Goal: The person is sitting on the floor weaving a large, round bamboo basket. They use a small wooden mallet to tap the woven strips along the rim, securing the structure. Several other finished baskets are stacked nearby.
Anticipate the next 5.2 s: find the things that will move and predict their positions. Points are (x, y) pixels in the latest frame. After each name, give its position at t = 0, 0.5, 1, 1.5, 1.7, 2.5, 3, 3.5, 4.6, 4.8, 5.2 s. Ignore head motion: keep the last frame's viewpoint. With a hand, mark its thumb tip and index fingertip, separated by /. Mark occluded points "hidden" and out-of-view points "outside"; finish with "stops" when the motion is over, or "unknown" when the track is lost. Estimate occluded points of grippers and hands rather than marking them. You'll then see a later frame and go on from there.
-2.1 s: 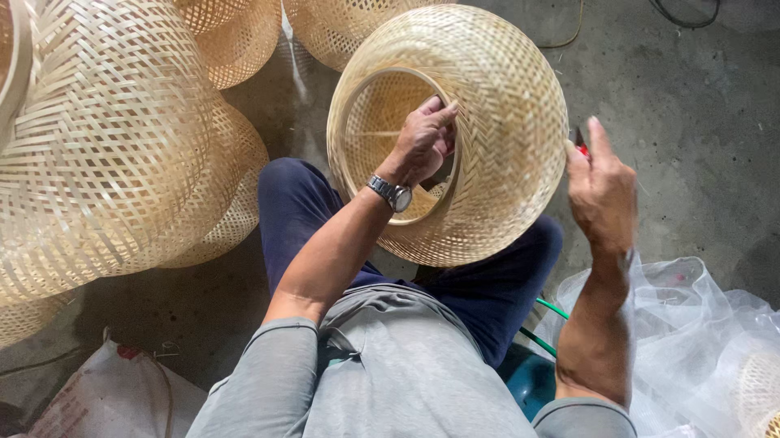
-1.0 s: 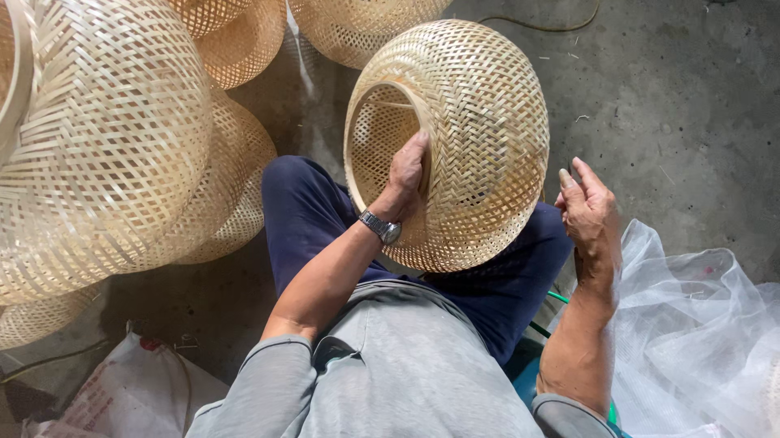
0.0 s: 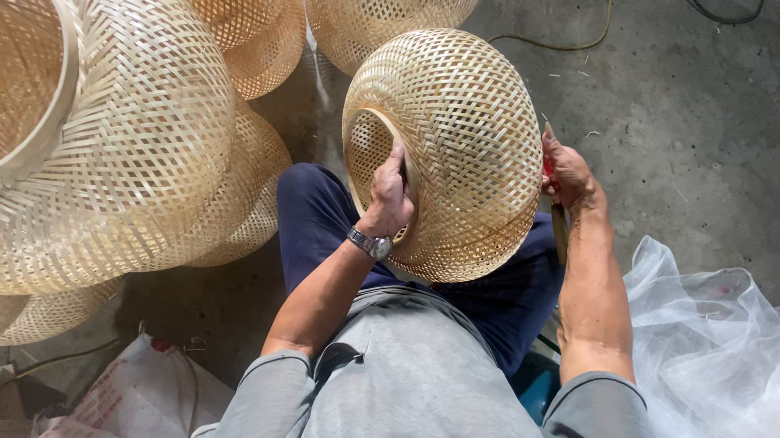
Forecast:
round woven bamboo basket: (442, 155) (452, 143) (452, 148) (466, 141) (474, 128) (437, 136) (442, 147) (442, 155) (442, 164) stops
wooden-handled cutting tool with red grip: (555, 198) (555, 220) (530, 220) (536, 235) (539, 235) (530, 142) (532, 143) (526, 148) (545, 152) stops
left hand: (394, 143)/(414, 142) (398, 145)/(422, 139) (374, 119)/(407, 121) (378, 114)/(411, 115) (378, 114)/(411, 116) (422, 179)/(427, 165) (428, 193)/(433, 177) (428, 196)/(434, 183) (415, 200)/(423, 186) stops
right hand: (551, 132)/(531, 159) (541, 143)/(526, 139) (543, 165)/(520, 164) (548, 201)/(529, 197) (557, 195)/(530, 198) (524, 147)/(545, 108) (518, 142)/(538, 102) (513, 149)/(524, 113) (526, 153)/(530, 111) (525, 152)/(528, 110) (520, 149)/(518, 118)

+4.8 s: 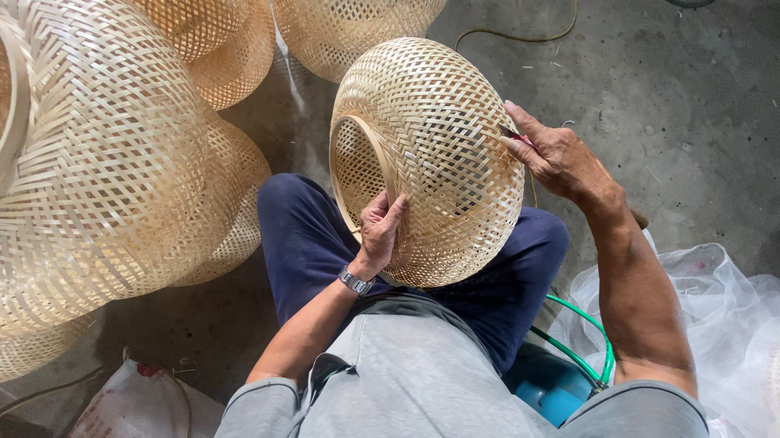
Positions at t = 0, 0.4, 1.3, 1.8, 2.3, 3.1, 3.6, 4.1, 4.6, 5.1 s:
round woven bamboo basket: (427, 162) (427, 163) (426, 164) (426, 164) (427, 163) (430, 164) (420, 159) (426, 157) (440, 142) (425, 122)
wooden-handled cutting tool with red grip: (526, 142) (526, 145) (526, 141) (527, 142) (521, 143) (536, 226) (517, 194) (524, 228) (522, 256) (535, 237)
left hand: (403, 200)/(410, 186) (403, 201)/(409, 187) (402, 202)/(409, 188) (401, 203)/(407, 189) (400, 199)/(407, 185) (389, 200)/(400, 188) (326, 169)/(369, 174) (355, 98)/(383, 97) (378, 85)/(399, 95) (385, 111)/(389, 142)
right hand: (507, 145)/(508, 103) (503, 143)/(498, 111) (508, 145)/(507, 105) (504, 143)/(498, 114) (508, 132)/(502, 109) (501, 152)/(498, 164) (508, 148)/(488, 173) (513, 200)/(494, 207) (504, 215)/(495, 222) (542, 184)/(518, 186)

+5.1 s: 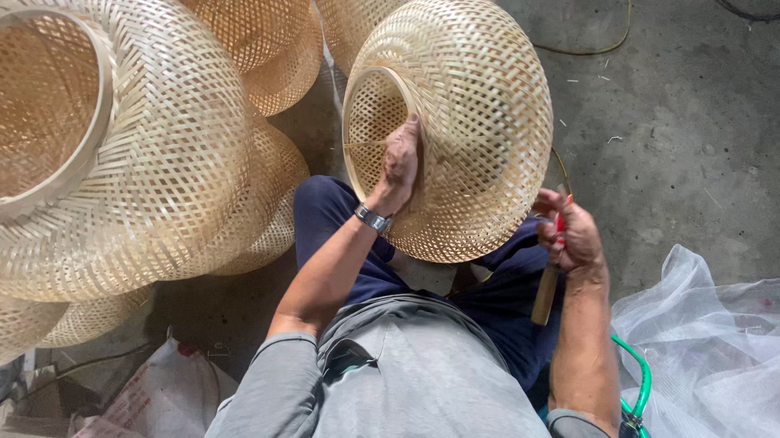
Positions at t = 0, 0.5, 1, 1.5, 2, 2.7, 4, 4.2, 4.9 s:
round woven bamboo basket: (447, 129) (455, 157) (452, 160) (446, 156) (447, 154) (445, 156) (456, 150) (454, 153) (454, 158)
wooden-handled cutting tool with red grip: (556, 247) (576, 206) (543, 176) (552, 175) (555, 253) (548, 249) (546, 171) (546, 173) (559, 171)
left hand: (409, 119)/(412, 148) (411, 158)/(427, 171) (408, 163)/(431, 165) (432, 182)/(438, 182) (452, 199)/(455, 194) (452, 202)/(455, 195) (410, 177)/(432, 183) (411, 180)/(426, 198) (408, 184)/(426, 192)
right hand: (564, 193)/(540, 195) (591, 147)/(559, 152) (530, 177)/(537, 143) (541, 177)/(550, 145) (521, 198)/(543, 154) (515, 187)/(528, 153) (533, 177)/(552, 128) (531, 178)/(550, 128) (549, 160)/(558, 122)

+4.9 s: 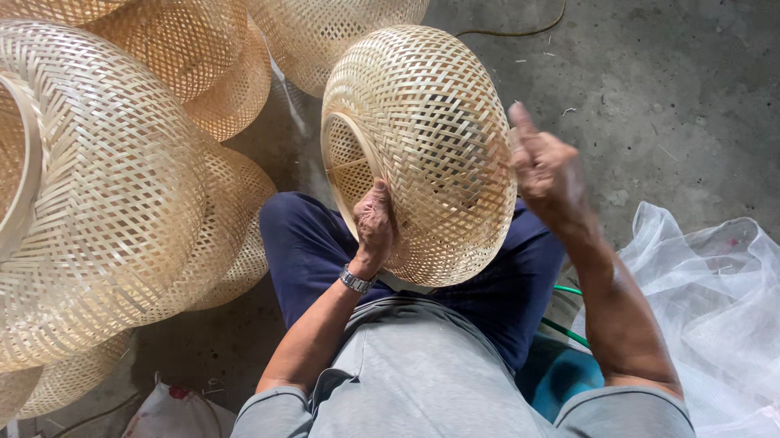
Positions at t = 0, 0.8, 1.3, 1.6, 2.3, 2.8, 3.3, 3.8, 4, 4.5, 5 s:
wooden-handled cutting tool with red grip: (522, 156) (497, 164) (519, 163) (531, 163) (566, 172) (561, 173) (558, 179) (563, 185) (530, 194) (518, 195) (521, 219)
left hand: (378, 188)/(398, 194) (379, 182)/(402, 184) (382, 182)/(401, 194) (385, 178)/(401, 197) (388, 182)/(406, 197) (390, 182)/(402, 204) (390, 183)/(409, 185) (377, 179)/(398, 178) (367, 182)/(390, 179) (347, 193)/(368, 193) (332, 140)/(372, 147)
right hand: (510, 146)/(513, 107) (485, 172)/(485, 128) (448, 191)/(430, 162) (508, 156)/(520, 120) (484, 159)/(492, 107) (483, 161)/(477, 133) (494, 168)/(476, 137) (532, 121)/(528, 143) (512, 139)/(501, 156) (487, 131)/(477, 155) (492, 170)/(495, 189)

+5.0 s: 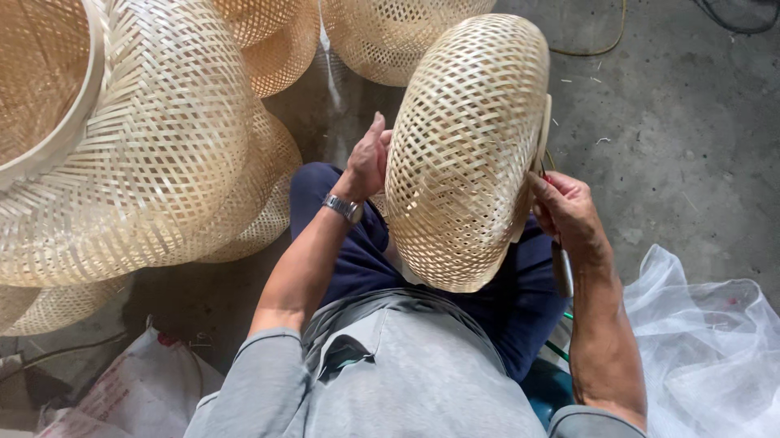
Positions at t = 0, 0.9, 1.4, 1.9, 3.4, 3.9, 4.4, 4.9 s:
round woven bamboo basket: (467, 152) (489, 150) (469, 143) (468, 145) (463, 145) (460, 144) (460, 146) (464, 150)
wooden-handled cutting tool with red grip: (553, 231) (585, 220) (611, 260) (612, 256) (572, 206) (577, 252) (582, 255) (571, 252)
left hand: (378, 116)/(416, 131) (423, 117)/(442, 127) (423, 122)/(441, 135) (424, 125)/(442, 137) (413, 128)/(433, 138) (421, 128)/(438, 133) stops
right hand: (536, 177)/(533, 197) (582, 219)/(586, 199) (536, 226)/(560, 180) (538, 220)/(563, 175) (562, 189)/(578, 162) (516, 219)/(539, 166) (514, 214)/(523, 166) (520, 218)/(511, 182)

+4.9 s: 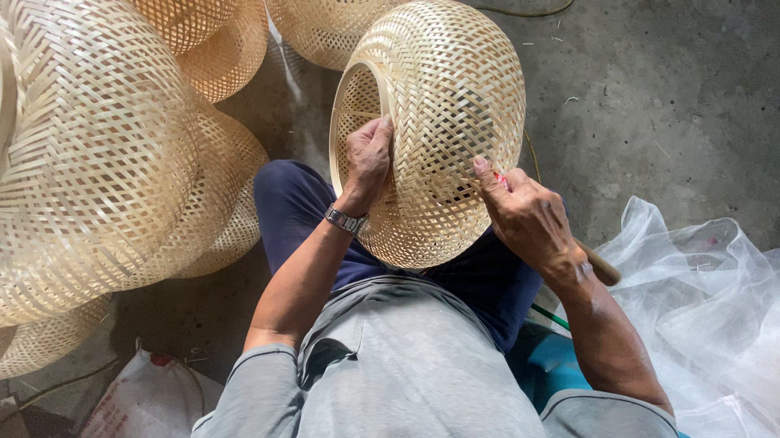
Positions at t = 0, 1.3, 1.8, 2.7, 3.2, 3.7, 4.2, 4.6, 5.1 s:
wooden-handled cutting tool with red grip: (545, 220) (545, 216) (543, 220) (543, 213) (664, 139) (550, 219) (542, 196) (539, 198) (544, 223)
left hand: (387, 117)/(404, 119) (387, 115)/(403, 122) (391, 119)/(407, 121) (387, 118)/(405, 123) (386, 118)/(404, 123) (393, 119)/(411, 117) (396, 135)/(408, 125) (434, 156)/(434, 142) (446, 162)/(442, 146)
right hand: (491, 194)/(476, 158) (472, 186)/(461, 148) (487, 194)/(461, 163) (485, 177)/(467, 146) (652, 134)/(708, 96) (548, 152)/(531, 165) (557, 128)/(525, 139) (509, 172)/(514, 145) (481, 186)/(503, 137)

